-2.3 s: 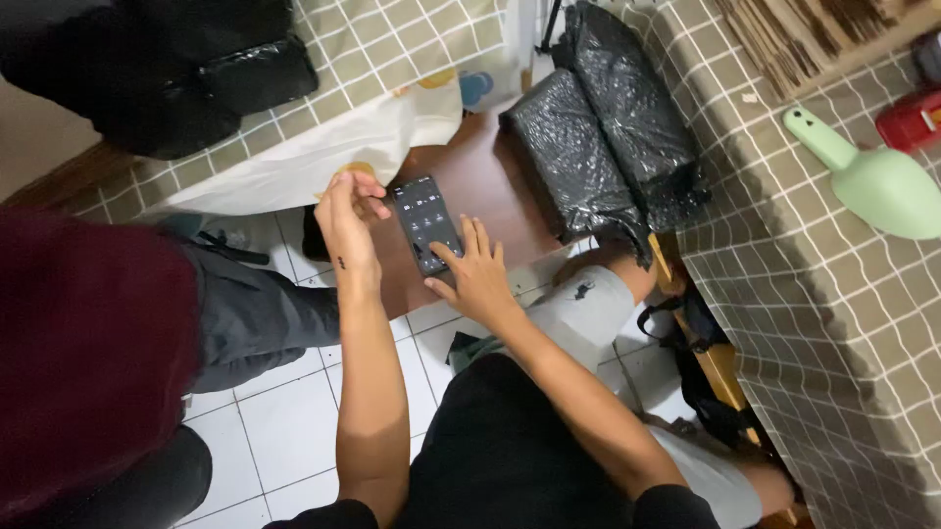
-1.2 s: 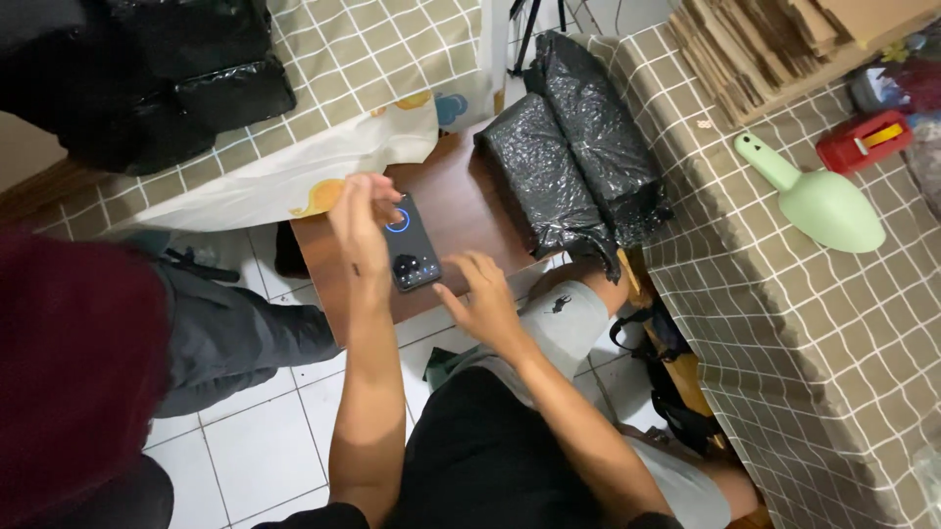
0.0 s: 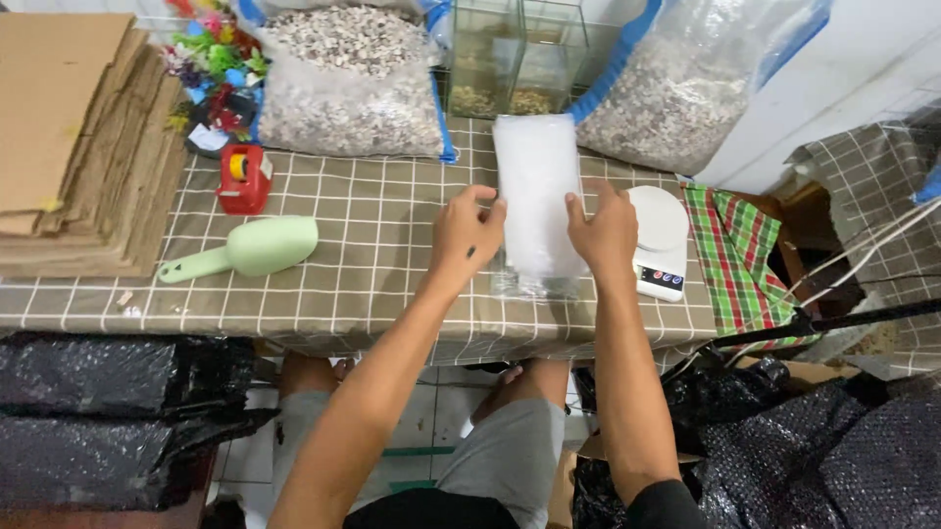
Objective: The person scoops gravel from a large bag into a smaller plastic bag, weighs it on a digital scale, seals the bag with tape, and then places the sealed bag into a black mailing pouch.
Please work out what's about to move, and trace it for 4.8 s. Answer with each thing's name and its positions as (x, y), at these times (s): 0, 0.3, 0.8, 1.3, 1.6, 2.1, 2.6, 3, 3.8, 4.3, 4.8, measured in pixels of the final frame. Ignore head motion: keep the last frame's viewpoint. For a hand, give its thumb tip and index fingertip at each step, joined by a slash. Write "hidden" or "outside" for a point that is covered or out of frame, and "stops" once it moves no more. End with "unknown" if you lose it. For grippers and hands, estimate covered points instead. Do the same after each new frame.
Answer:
small clear plastic bag: (537, 191) (542, 193) (530, 173) (408, 167) (404, 184) (415, 196) (396, 214) (365, 202) (373, 270) (416, 257) (363, 265)
left hand: (503, 203)/(495, 200) (517, 196)/(508, 216) (503, 161)/(500, 169) (378, 157)/(382, 163) (382, 168)/(387, 174) (393, 182)/(399, 185) (364, 202)/(373, 204) (354, 209)/(354, 208) (372, 236)/(375, 249) (386, 289)/(393, 286) (367, 234)/(328, 211)
right hand: (571, 199)/(586, 187) (571, 212)/(580, 213) (601, 181)/(604, 181) (528, 290)/(577, 261) (492, 236)/(544, 193) (445, 276)/(502, 214) (386, 325)/(432, 222) (382, 292)/(368, 269) (416, 207)/(416, 163) (463, 167)/(469, 162) (399, 303)/(389, 300)

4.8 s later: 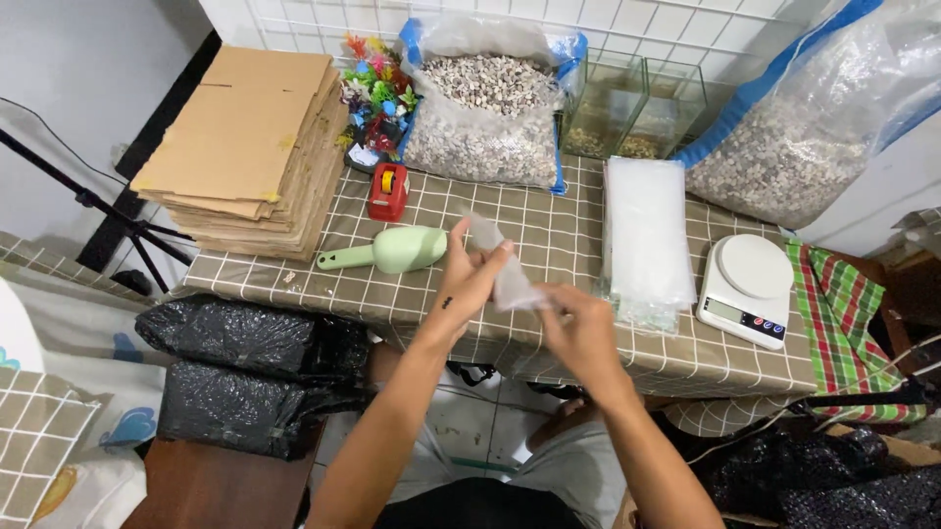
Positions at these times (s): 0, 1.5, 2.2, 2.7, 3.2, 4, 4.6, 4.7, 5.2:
small clear plastic bag: (507, 269) (537, 310) (500, 322) (595, 274) (562, 255) (562, 246) (544, 250) stops
light green plastic scoop: (394, 251) (394, 251) (394, 251) (400, 246) (404, 211) (482, 105) stops
left hand: (511, 243)/(470, 221) (549, 271)/(520, 265) (509, 298)/(522, 277) (376, 246)/(381, 224) (382, 236)/(377, 232) (478, 80)/(473, 90) (465, 103)/(464, 115) (467, 103)/(453, 84) (468, 106)/(468, 107)
right hand: (530, 306)/(523, 302) (550, 284)/(554, 296) (537, 301)/(538, 286) (648, 242)/(648, 237) (614, 224)/(609, 221) (601, 216)/(592, 217) (585, 212)/(578, 214) (582, 211)/(576, 213) (576, 201)/(569, 204)

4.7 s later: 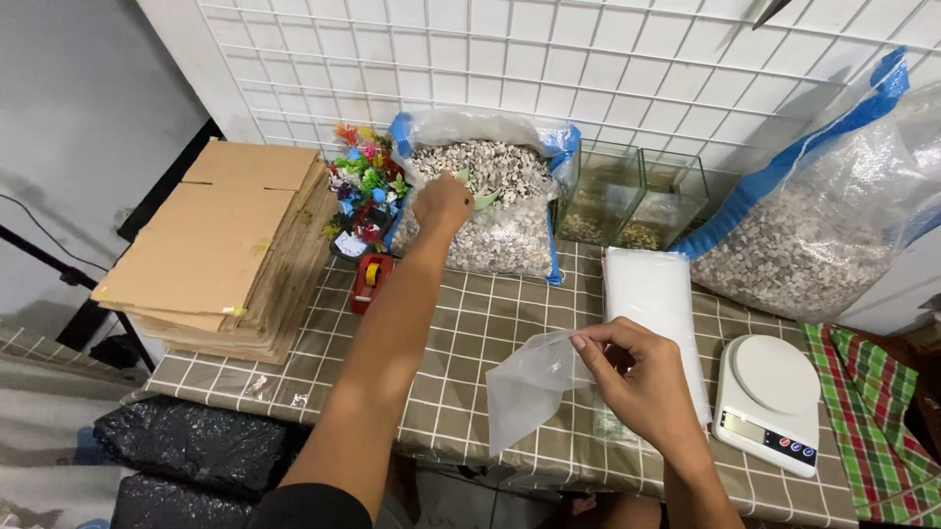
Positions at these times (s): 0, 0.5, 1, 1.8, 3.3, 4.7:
small clear plastic bag: (529, 385) (527, 380) (564, 260) (547, 243) (545, 238) (533, 252)
light green plastic scoop: (475, 195) (477, 196) (468, 184) (458, 183) (458, 182) (441, 178)
left hand: (458, 192)/(444, 172) (459, 195)/(460, 192) (446, 175)/(432, 191) (427, 175)/(421, 207) (433, 170)/(428, 201) (403, 176)/(395, 210)
right hand: (575, 342)/(569, 340) (568, 330)/(560, 330) (602, 209)/(598, 199) (577, 191)/(578, 185) (591, 224)/(570, 200) (561, 243)/(551, 219)

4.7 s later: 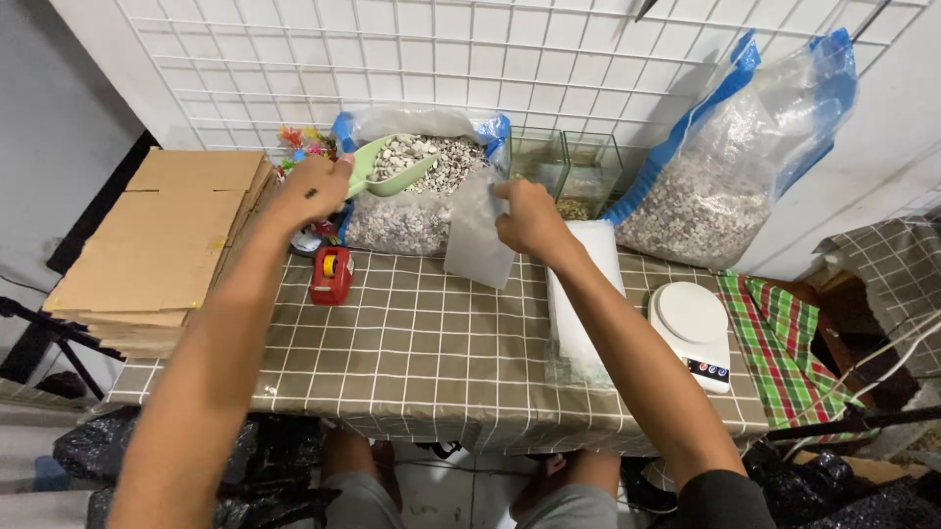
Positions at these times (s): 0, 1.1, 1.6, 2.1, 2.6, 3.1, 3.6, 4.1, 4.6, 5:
small clear plastic bag: (479, 231) (475, 276) (481, 278) (514, 265) (515, 263) (516, 265) (531, 262) stops
light green plastic scoop: (387, 166) (467, 229) (477, 210) (402, 148) stops
left hand: (352, 167)/(347, 200) (460, 187)/(464, 203) (477, 164)/(454, 186) (368, 146)/(374, 132) (391, 125)/(390, 115) (404, 101)/(351, 65) (526, 298)/(491, 231) (522, 319)/(497, 264) (591, 314)/(558, 284) (580, 276)/(546, 269)
right hand: (501, 218)/(491, 198) (491, 266)/(469, 229) (510, 262)/(491, 236) (550, 247)/(517, 213) (555, 247)/(530, 222) (536, 233)/(528, 215) (706, 308)/(714, 288) (653, 339)/(690, 317) (659, 268)/(631, 266) (642, 268)/(612, 261)

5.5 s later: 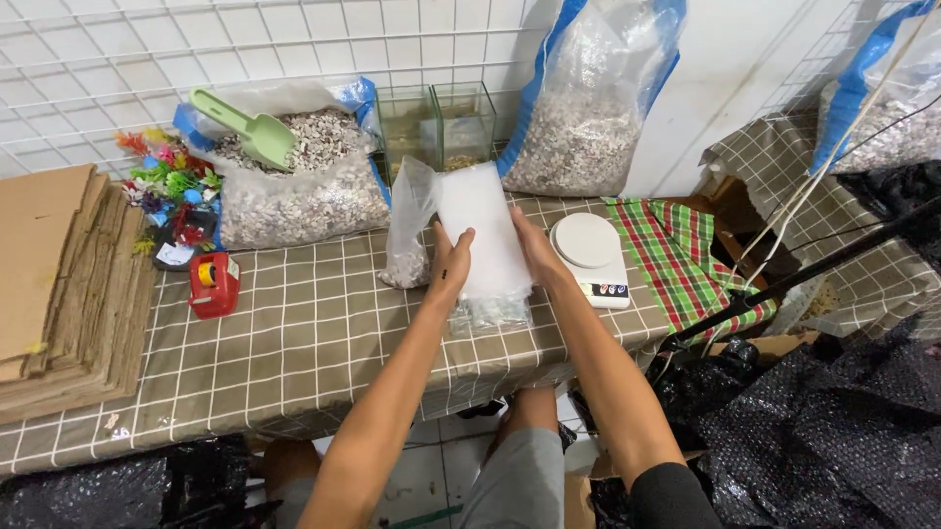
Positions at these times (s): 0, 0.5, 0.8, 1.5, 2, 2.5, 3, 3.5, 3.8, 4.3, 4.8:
small clear plastic bag: (410, 223) (410, 223) (410, 223) (410, 223) (410, 223) (410, 223) (446, 166) (602, 137) (616, 174) (600, 195) (600, 195)
left hand: (470, 229)/(435, 224) (464, 271)/(451, 227) (496, 320)/(506, 305) (501, 339)/(510, 334) (502, 341)/(512, 336) (434, 248)/(372, 188) (453, 178)/(440, 180) (627, 128)/(597, 142) (630, 163)/(619, 163) (597, 203)/(584, 143) (443, 236)/(422, 225)
right hand: (509, 205)/(493, 208) (573, 245)/(566, 232) (590, 308)/(607, 290) (594, 281)/(604, 287) (594, 279)/(608, 282) (608, 275)/(617, 268) (625, 269)/(623, 263) (629, 270)/(626, 261) (629, 269)/(624, 261) (628, 269)/(624, 260) (536, 230)/(535, 213)

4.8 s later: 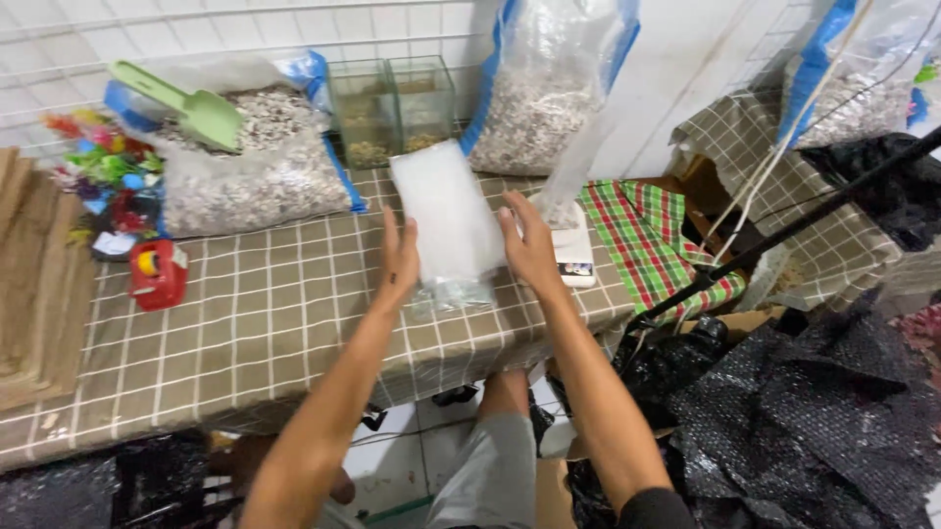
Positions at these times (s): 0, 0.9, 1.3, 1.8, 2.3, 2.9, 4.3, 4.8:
small clear plastic bag: (570, 173) (570, 173) (570, 173) (570, 173) (570, 173) (558, 153) (198, 84) (196, 72)
left hand: (410, 219)/(389, 209) (388, 168)/(376, 168) (395, 152)/(390, 158) (372, 170)/(357, 163) (348, 260)/(352, 251) (345, 274)/(344, 260) (181, 81)/(166, 94) (169, 65)/(152, 80)
right hand: (503, 209)/(502, 193) (478, 168)/(473, 180) (463, 166)/(455, 174) (480, 149)/(483, 146) (627, 190)/(649, 162) (567, 166)/(562, 183) (310, 273)/(303, 257) (309, 271)/(304, 256)

